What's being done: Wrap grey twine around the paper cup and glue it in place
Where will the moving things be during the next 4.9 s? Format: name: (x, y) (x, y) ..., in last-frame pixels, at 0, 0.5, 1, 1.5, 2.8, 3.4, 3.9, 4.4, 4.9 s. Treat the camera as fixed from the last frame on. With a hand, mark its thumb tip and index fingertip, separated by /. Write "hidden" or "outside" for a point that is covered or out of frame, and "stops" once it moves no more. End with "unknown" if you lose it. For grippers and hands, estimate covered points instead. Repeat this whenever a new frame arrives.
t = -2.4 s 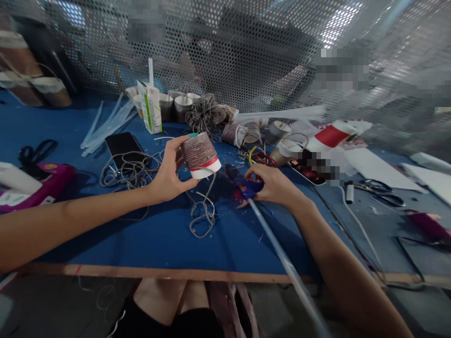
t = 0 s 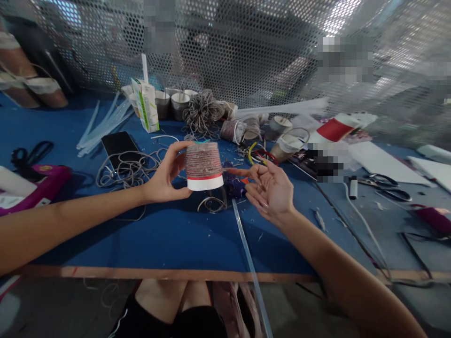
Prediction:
twine-wrapped paper cup: (204, 167) (211, 176) (213, 176) (204, 157) (207, 170) (203, 167) (202, 163) stops
blue hot glue gun: (237, 187) (237, 187) (237, 187) (235, 183) (246, 171) (267, 172) (256, 185) (258, 185) (264, 181)
loose grey twine strand: (212, 202) (199, 207) stops
left hand: (196, 193)/(193, 146) (199, 203)/(203, 157) (203, 202)/(208, 147) (202, 184)/(189, 133) (200, 187)/(204, 152) (196, 181)/(206, 149) (204, 181)/(205, 146) (203, 179)/(203, 144) (200, 176)/(197, 136)
right hand: (263, 156)/(260, 179) (221, 210)/(234, 158) (222, 196)/(238, 161) (229, 192)/(235, 172) (249, 180)/(248, 172) (238, 181)/(247, 190) (232, 193)/(240, 198) (237, 195)/(244, 199) (242, 191)/(247, 197)

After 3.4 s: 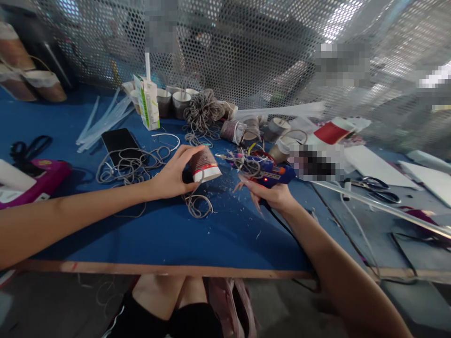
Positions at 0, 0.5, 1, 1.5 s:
blue hot glue gun: (266, 172) (256, 184) (257, 184) (264, 180)
left hand: (196, 179)/(207, 148) (205, 179)/(206, 144) (204, 178)/(205, 143) (200, 174)/(199, 135)
right hand: (238, 181)/(246, 189) (231, 192)/(239, 197) (236, 193)/(243, 197) (241, 190)/(246, 196)

